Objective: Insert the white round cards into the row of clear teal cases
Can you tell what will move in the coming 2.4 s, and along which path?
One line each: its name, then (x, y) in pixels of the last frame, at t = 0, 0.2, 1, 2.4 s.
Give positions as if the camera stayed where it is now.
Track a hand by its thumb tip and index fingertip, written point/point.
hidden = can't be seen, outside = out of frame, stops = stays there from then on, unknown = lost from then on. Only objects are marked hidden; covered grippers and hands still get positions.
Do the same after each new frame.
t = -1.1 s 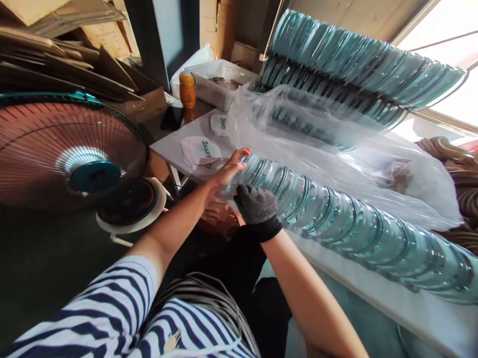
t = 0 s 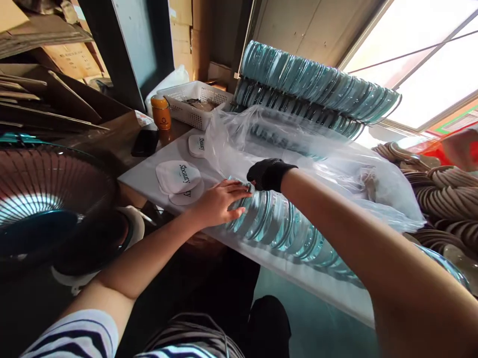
left hand: (243, 206)/(252, 194) (244, 204)/(251, 194) (267, 222)/(276, 206) (287, 238)/(298, 215)
right hand: (258, 182)/(255, 182) (256, 188)/(255, 187) (284, 194)/(278, 195) (302, 201)/(293, 202)

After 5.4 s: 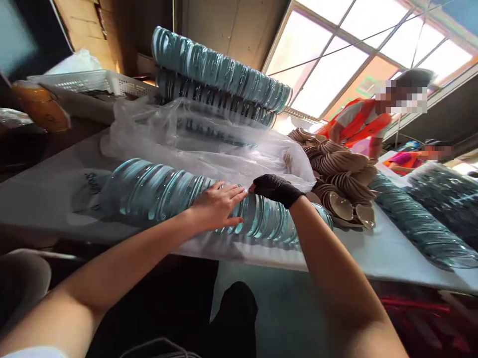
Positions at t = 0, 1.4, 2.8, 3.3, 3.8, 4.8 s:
left hand: (244, 216)/(248, 192) (264, 222)/(270, 197) (282, 222)/(284, 201) (282, 222)/(283, 201) (291, 224)/(292, 200) (298, 232)/(297, 208)
right hand: (256, 188)/(255, 189) (274, 193)/(275, 194) unknown

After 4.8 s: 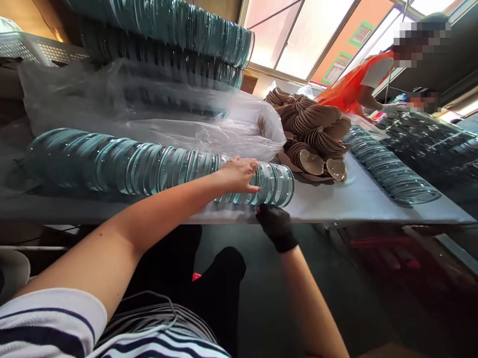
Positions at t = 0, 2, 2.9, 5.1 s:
stack of white round cards: hidden outside outside (107, 230)
left hand: (259, 188)/(259, 166) (30, 176)/(22, 161) outside (121, 228)/(139, 216)

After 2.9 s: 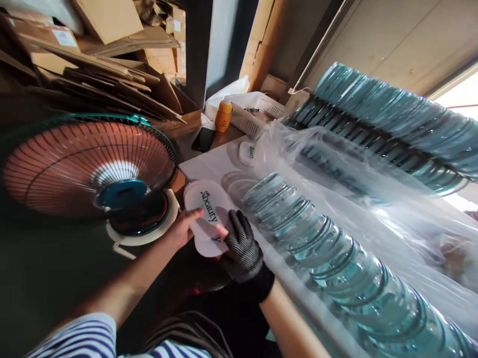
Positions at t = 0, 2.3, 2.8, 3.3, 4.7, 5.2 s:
stack of white round cards: (209, 217) (327, 326) outside outside hidden hidden
left hand: (205, 209)/(206, 208) (311, 329)/(303, 305) (314, 347)/(305, 326) outside/(317, 350) unknown

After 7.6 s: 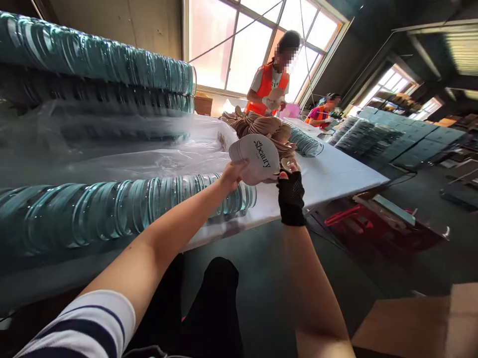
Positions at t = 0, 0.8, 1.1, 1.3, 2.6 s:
stack of white round cards: (255, 159) (227, 157) (227, 159) (227, 157) (210, 149)
white round card: hidden (248, 210) (237, 198) hidden hidden
left hand: (251, 159)/(250, 157) (223, 153)/(221, 148) (222, 156)/(221, 150) (223, 156)/(222, 151) (206, 151)/(204, 146)
right hand: (278, 175)/(281, 169) (254, 212)/(255, 214) (240, 201)/(242, 202) (237, 200)/(238, 202) (280, 186)/(286, 175)

